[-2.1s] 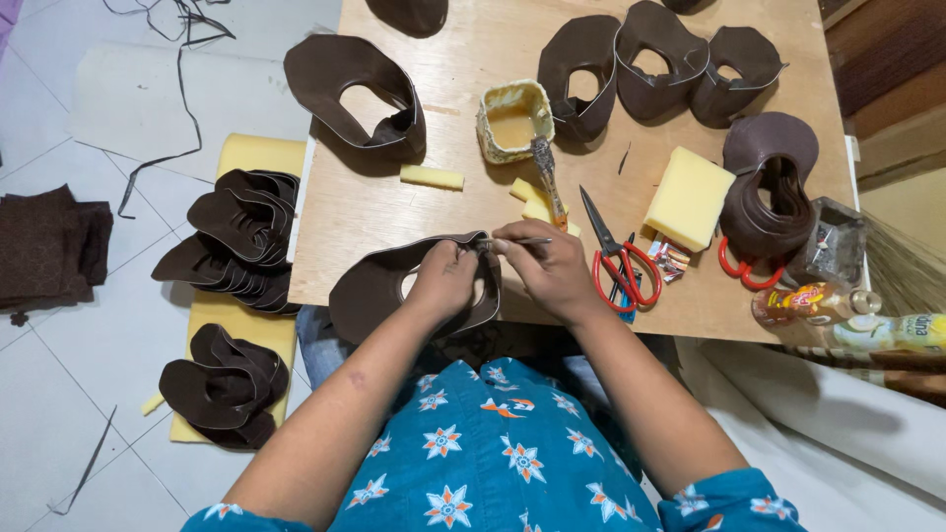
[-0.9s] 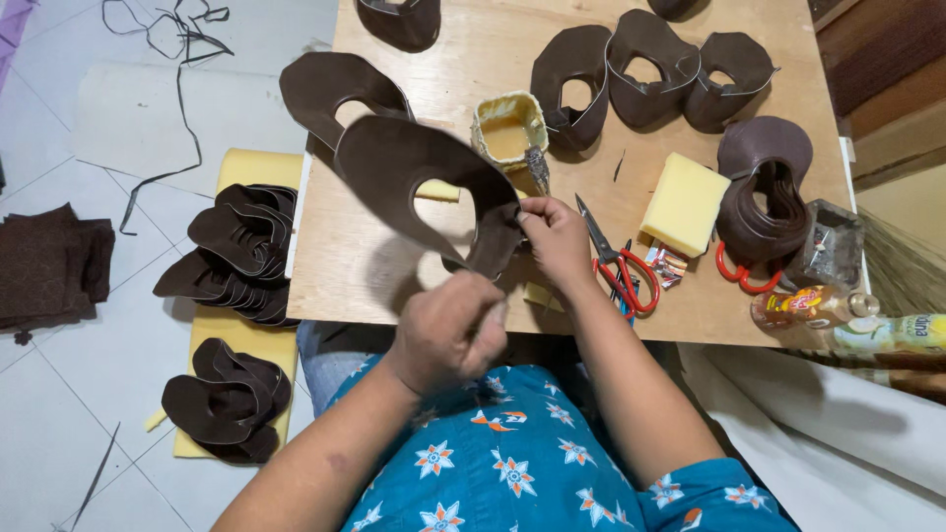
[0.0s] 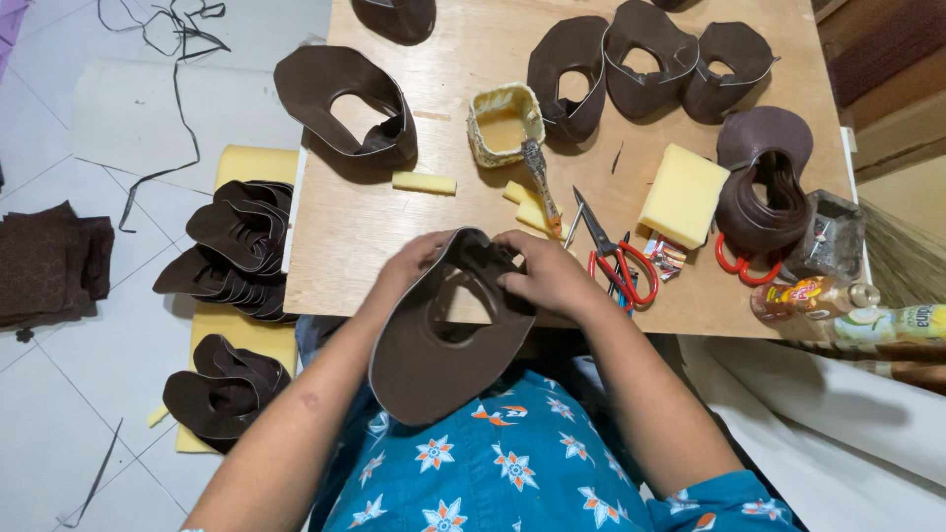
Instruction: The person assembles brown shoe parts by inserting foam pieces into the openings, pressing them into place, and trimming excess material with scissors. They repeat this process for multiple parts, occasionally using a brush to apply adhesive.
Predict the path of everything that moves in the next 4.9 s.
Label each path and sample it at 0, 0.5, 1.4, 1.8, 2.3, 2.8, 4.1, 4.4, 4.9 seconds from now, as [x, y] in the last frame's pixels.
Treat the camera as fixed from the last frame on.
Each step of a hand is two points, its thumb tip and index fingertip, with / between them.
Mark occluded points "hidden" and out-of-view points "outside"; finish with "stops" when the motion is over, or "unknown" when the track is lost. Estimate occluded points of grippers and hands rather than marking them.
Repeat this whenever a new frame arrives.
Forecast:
brown leather shoe upper: [448, 325] [458, 327] [454, 334] [455, 337] [454, 336] [453, 327] [532, 191] [528, 202] [527, 240]
thin metal rod: [572, 231] [555, 278] [512, 220] [506, 217] [488, 227] [580, 166] hidden hidden hidden
left hand: [434, 260]/[452, 230] [438, 266]/[451, 253] [440, 267]/[450, 255] [459, 275]/[461, 251] [460, 270]/[459, 255] [450, 257]/[445, 253] [528, 267]/[515, 255] [453, 231]/[465, 232] [449, 242]/[461, 232]
right hand: [503, 283]/[496, 246] [538, 258]/[576, 239] [486, 241]/[486, 240] [483, 237]/[485, 238] [471, 249]/[478, 243] [565, 192]/[563, 177] [520, 219]/[516, 204] [520, 220]/[501, 216] [505, 238]/[488, 229]

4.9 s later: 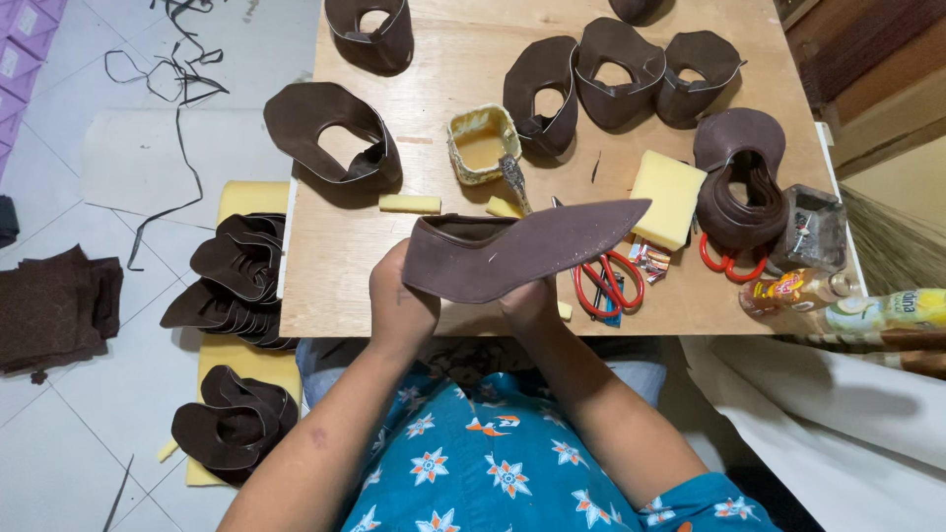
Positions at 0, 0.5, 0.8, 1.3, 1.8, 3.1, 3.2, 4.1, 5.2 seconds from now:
brown leather shoe upper: [510, 251] [494, 228] [479, 247] [486, 248] [477, 248] [450, 205] [481, 203] [461, 267] [461, 299]
left hand: [434, 258]/[445, 248] [450, 256]/[443, 238] [441, 261]/[434, 242] [450, 259]/[445, 240] [452, 262]/[447, 254] [447, 265]/[456, 273] [435, 247]/[434, 236] [449, 253]/[486, 247] [442, 272]/[462, 263]
right hand: [489, 251]/[472, 243] [476, 254]/[465, 248] [482, 255]/[467, 251] [471, 261]/[460, 256] [477, 260]/[474, 244] [498, 275]/[484, 237] [512, 261]/[497, 230] [517, 237]/[507, 234] [488, 288]/[485, 251]

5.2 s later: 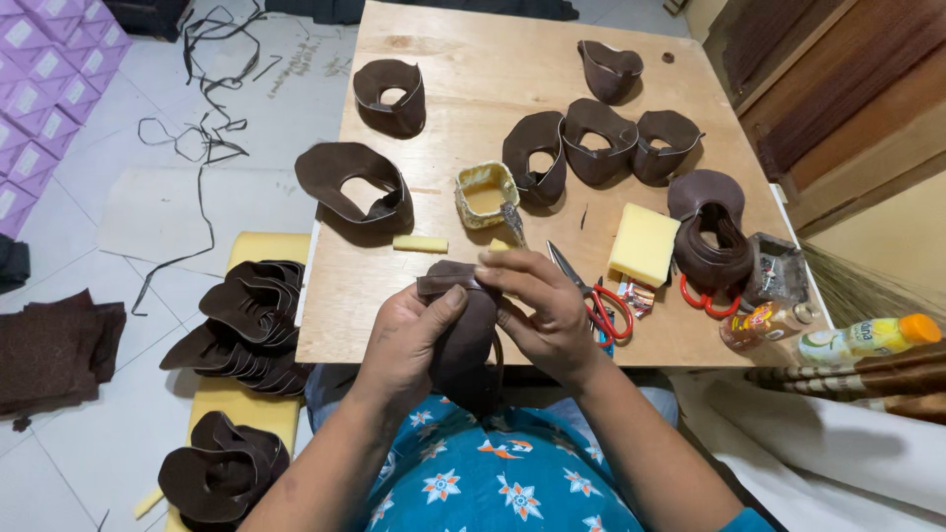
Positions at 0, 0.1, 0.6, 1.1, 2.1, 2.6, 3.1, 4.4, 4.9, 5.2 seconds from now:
brown leather shoe upper: [464, 332] [473, 346] [468, 294] [387, 250] [229, 461] stops
brown leather shoe upper: [609, 69] [609, 69] [609, 69] [609, 69] [609, 69] [609, 69] [609, 69] [603, 31] outside [484, 77]
left hand: [454, 292]/[471, 287] [456, 287]/[473, 284] [446, 293]/[463, 287] [376, 338]/[368, 302] [291, 414]/[273, 406] [438, 306]/[433, 303] [424, 299]/[411, 307] [409, 331]/[404, 340] [415, 333]/[408, 341] [414, 304]/[410, 305]
right hand: [495, 306]/[493, 273] [489, 299]/[484, 277] [475, 325]/[478, 317] [418, 342]/[404, 315] [464, 318]/[459, 300] [512, 299]/[513, 285] [562, 247]/[569, 235] [609, 103]/[611, 74] [615, 79]/[618, 71] [547, 236]/[546, 223]

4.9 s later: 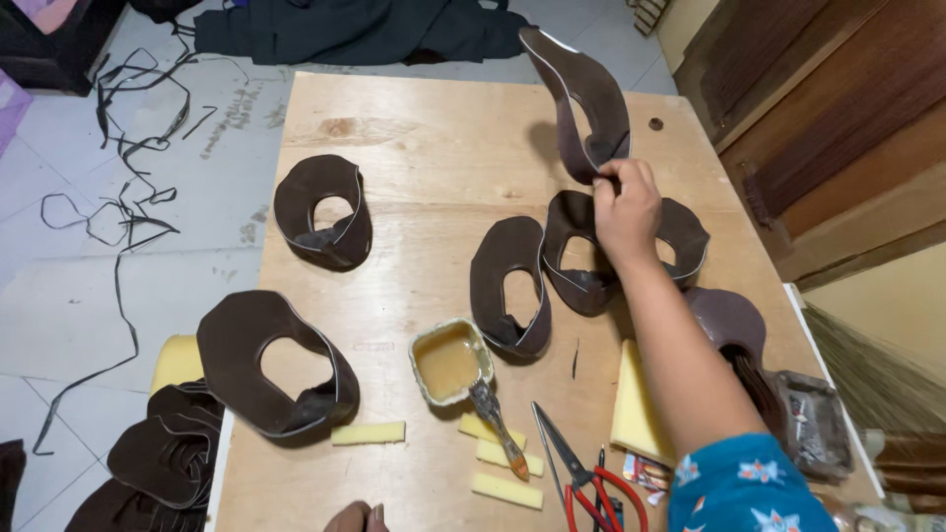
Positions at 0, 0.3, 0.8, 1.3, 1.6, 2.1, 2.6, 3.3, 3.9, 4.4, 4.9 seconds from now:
brown leather shoe upper: [581, 106] [417, 355] [319, 478] [372, 509] [345, 521] outside outside outside [282, 510] outside outside
red-handled scissors: [585, 482] [585, 482] [585, 482] [579, 439] [586, 429] [447, 488] [424, 473] [416, 474] [591, 438] [586, 432] [594, 454]
left hand: [379, 491]/[371, 501] [370, 490]/[366, 485] outside/[343, 483] [333, 500]/[315, 466] [330, 502]/[296, 491] outside outside [380, 527]/outside [368, 526]/[360, 515] outside [414, 507]/[378, 488]
right hand: [602, 185]/[605, 176] [534, 429]/[532, 416] outside/[499, 521] [588, 466]/[603, 433] [595, 463]/[598, 430] outside outside outside/[487, 530] [589, 454]/[616, 448] [583, 441]/[611, 434] [515, 490]/[532, 461]

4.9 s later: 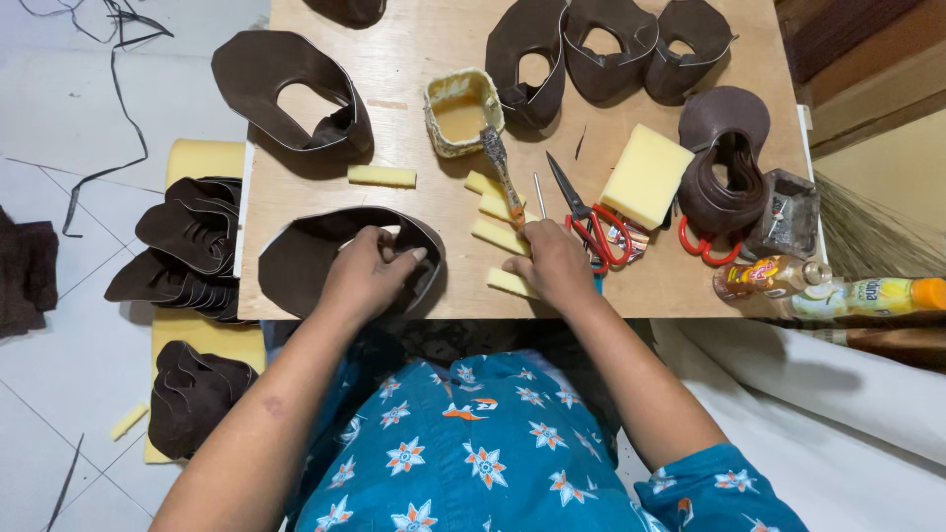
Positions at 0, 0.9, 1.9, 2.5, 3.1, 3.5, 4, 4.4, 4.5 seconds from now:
brown leather shoe upper: [349, 263] [361, 274] [362, 274] [367, 277] [380, 283] [381, 284] [395, 285] stops
yellow foam strip: [500, 236] [424, 224] hidden hidden [435, 241] [432, 242] hidden hidden hidden
left hand: [419, 255]/[388, 243] [424, 239]/[409, 221] [432, 241]/[413, 210] [434, 238]/[420, 232] [432, 242]/[445, 266] [430, 239]/[444, 268] [448, 241]/[462, 237] [449, 250]/[434, 288] [446, 251]/[435, 282]
right hand: [508, 263]/[526, 241] [453, 241]/[455, 231] [425, 229]/[437, 225] [444, 227]/[443, 216] [445, 236]/[451, 235] [453, 230]/[458, 220] [459, 250]/[460, 215] [457, 243]/[451, 225] [458, 247]/[454, 230]

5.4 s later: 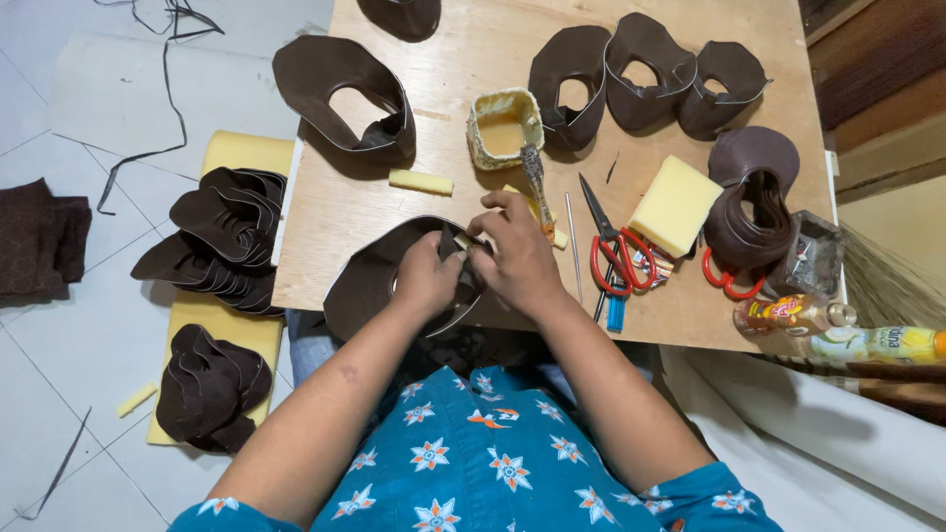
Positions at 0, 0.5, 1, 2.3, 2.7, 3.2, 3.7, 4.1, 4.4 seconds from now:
brown leather shoe upper: [399, 276] [403, 281] [410, 284] [420, 293] [416, 293] [409, 291] stops
left hand: [466, 249]/[457, 243] [470, 257]/[464, 251] [470, 261]/[464, 253] [474, 269]/[468, 283] [473, 264]/[455, 286] [474, 267]/[464, 265] [452, 274]/[442, 265] [458, 265]/[445, 254] [447, 244]/[440, 254]

